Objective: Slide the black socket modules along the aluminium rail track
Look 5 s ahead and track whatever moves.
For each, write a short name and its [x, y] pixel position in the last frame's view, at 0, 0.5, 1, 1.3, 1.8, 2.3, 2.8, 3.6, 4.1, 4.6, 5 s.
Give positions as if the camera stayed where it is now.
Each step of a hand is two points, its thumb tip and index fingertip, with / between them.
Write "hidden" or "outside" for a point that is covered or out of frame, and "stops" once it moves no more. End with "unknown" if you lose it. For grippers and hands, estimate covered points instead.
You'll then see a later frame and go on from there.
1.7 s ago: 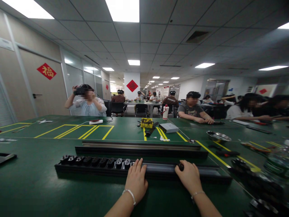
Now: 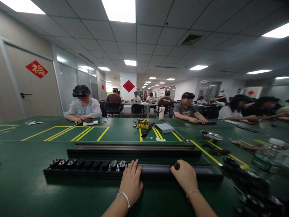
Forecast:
right hand: [175, 166]/[177, 168] [175, 166]/[177, 168] [176, 165]/[177, 169] [176, 166]/[177, 168] [176, 166]/[178, 169] [177, 165]/[178, 166] [178, 166]/[178, 167] [179, 166]/[180, 166] [180, 166]/[180, 165] stops

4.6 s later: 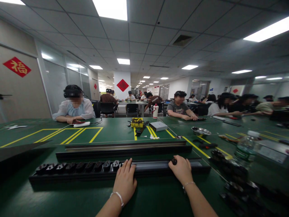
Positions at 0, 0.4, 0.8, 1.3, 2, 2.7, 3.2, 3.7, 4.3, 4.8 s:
right hand: [172, 162]/[173, 159] [173, 161]/[173, 159] [173, 162]/[173, 159] [173, 161]/[173, 159] [173, 161]/[173, 159] [174, 162]/[175, 160] [175, 161]/[175, 158] [175, 161]/[176, 158] [176, 161]/[177, 158] [176, 161]/[178, 157]

